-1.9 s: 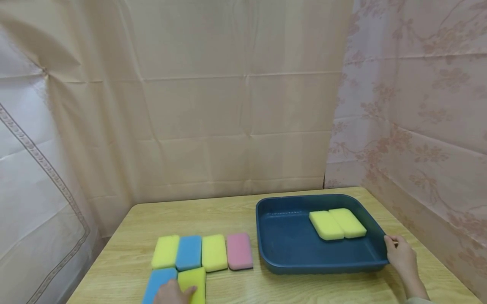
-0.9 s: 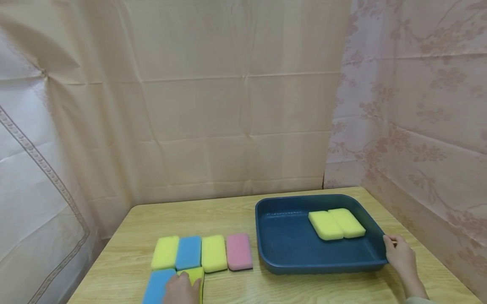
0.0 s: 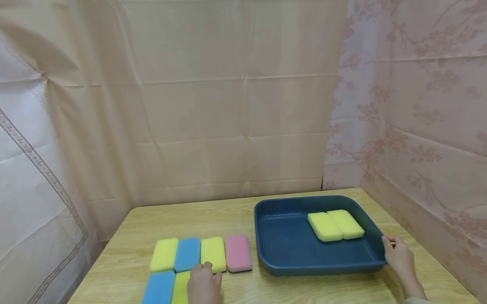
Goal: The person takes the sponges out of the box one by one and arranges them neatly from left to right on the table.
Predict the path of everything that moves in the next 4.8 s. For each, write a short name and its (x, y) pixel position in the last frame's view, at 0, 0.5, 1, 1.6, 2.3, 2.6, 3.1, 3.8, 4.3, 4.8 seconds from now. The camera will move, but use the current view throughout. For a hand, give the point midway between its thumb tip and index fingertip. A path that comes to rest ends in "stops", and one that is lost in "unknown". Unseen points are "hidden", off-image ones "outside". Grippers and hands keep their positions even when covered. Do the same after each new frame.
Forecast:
left hand: (217, 270) (230, 266) (238, 264) (247, 260) (260, 254) (263, 253) (269, 248) (277, 245) (289, 241) (294, 240)

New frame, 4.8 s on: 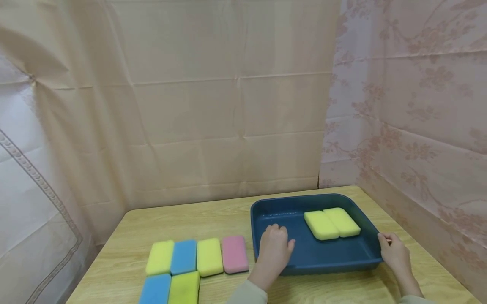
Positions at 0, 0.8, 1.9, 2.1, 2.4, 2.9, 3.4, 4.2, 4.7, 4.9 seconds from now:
yellow sponge: (320, 225) (320, 225) (321, 224) (321, 225) (321, 225) (321, 225) (315, 231) (306, 240) (308, 239) (310, 239)
left hand: (291, 240) (307, 238) (325, 240) (326, 238) (325, 237) (322, 237) (320, 240) (311, 233) (310, 234) (313, 237)

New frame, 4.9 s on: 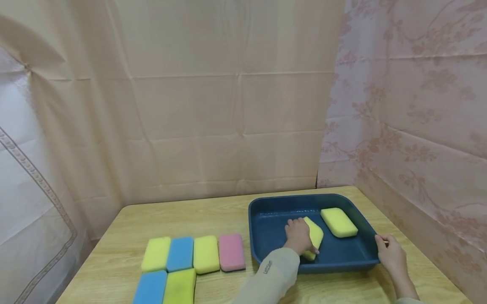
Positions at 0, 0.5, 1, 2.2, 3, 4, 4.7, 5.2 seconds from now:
yellow sponge: (307, 238) (308, 239) (308, 239) (299, 236) (295, 245) (273, 259) (255, 275) (234, 285)
left hand: (310, 237) (311, 232) (307, 229) (292, 226) (287, 233) (268, 245) (249, 264) (227, 275)

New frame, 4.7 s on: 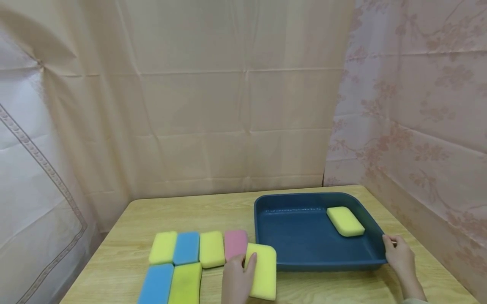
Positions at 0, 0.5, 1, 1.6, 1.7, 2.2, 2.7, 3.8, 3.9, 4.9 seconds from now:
yellow sponge: (260, 271) (239, 281) (226, 285) (221, 287) (220, 287) (218, 288) (214, 286) stops
left hand: (255, 260) (233, 271) (220, 276) (214, 281) (213, 282) (213, 285) (210, 280) (217, 257) (221, 254) (265, 238)

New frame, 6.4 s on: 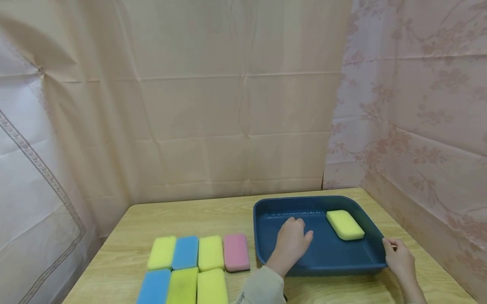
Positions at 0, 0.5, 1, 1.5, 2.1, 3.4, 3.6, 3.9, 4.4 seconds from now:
left hand: (308, 231) (319, 235) (325, 238) (332, 241) (338, 239) (346, 244) stops

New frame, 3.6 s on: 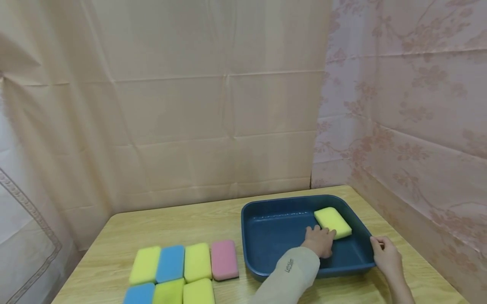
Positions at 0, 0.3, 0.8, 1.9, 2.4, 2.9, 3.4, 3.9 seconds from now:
yellow sponge: (333, 223) (334, 225) (332, 228) (324, 250) (321, 250) stops
left hand: (335, 243) (336, 244) (335, 243) (329, 247) (326, 253) (325, 253) (323, 246) (319, 240)

